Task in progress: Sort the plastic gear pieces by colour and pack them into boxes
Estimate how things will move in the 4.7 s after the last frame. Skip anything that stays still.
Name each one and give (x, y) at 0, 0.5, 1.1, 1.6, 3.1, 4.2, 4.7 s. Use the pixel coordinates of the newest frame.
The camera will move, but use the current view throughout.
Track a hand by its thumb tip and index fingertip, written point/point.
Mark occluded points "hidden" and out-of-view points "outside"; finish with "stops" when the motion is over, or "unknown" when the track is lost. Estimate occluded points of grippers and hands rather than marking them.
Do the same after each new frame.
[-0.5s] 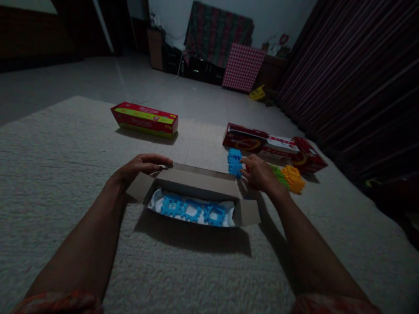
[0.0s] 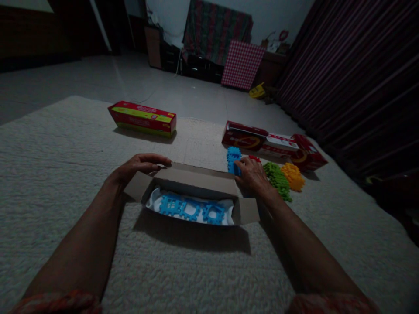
blue square gear piece: (235, 167) (236, 168) (244, 165) (198, 203) (174, 201) (191, 208) (191, 208)
right hand: (237, 175)/(235, 165) (237, 176)/(236, 169) (241, 170)/(245, 163) (196, 215)/(189, 197) (188, 205)/(177, 214) (234, 162)/(225, 160) (241, 166)/(237, 162)

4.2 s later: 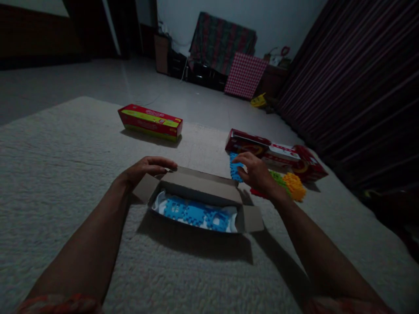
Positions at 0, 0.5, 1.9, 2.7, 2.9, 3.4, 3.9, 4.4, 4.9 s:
blue square gear piece: (236, 173) (238, 173) (180, 206) (177, 208) stops
right hand: (238, 170)/(229, 167) (243, 174)/(240, 170) (178, 194)/(177, 198) (183, 188)/(182, 193) (200, 178)/(200, 183) (246, 167)/(242, 166) (238, 178)/(239, 169) (243, 172)/(241, 169) (243, 171)/(241, 169)

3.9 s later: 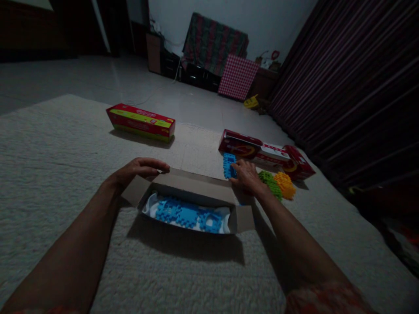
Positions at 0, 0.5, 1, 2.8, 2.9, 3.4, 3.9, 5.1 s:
blue square gear piece: (230, 171) (231, 172) (230, 173) hidden (240, 173) (198, 208) (195, 213) (190, 216)

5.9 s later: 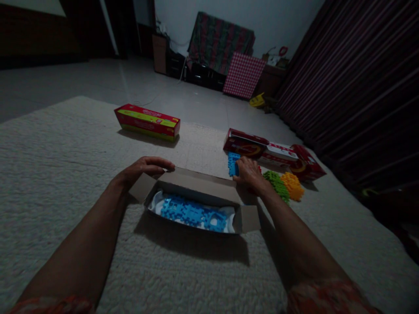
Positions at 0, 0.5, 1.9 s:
blue square gear piece: (234, 168) (235, 173) (169, 209)
right hand: (236, 175)/(236, 166) (239, 184)/(235, 178) (172, 213)/(171, 192)

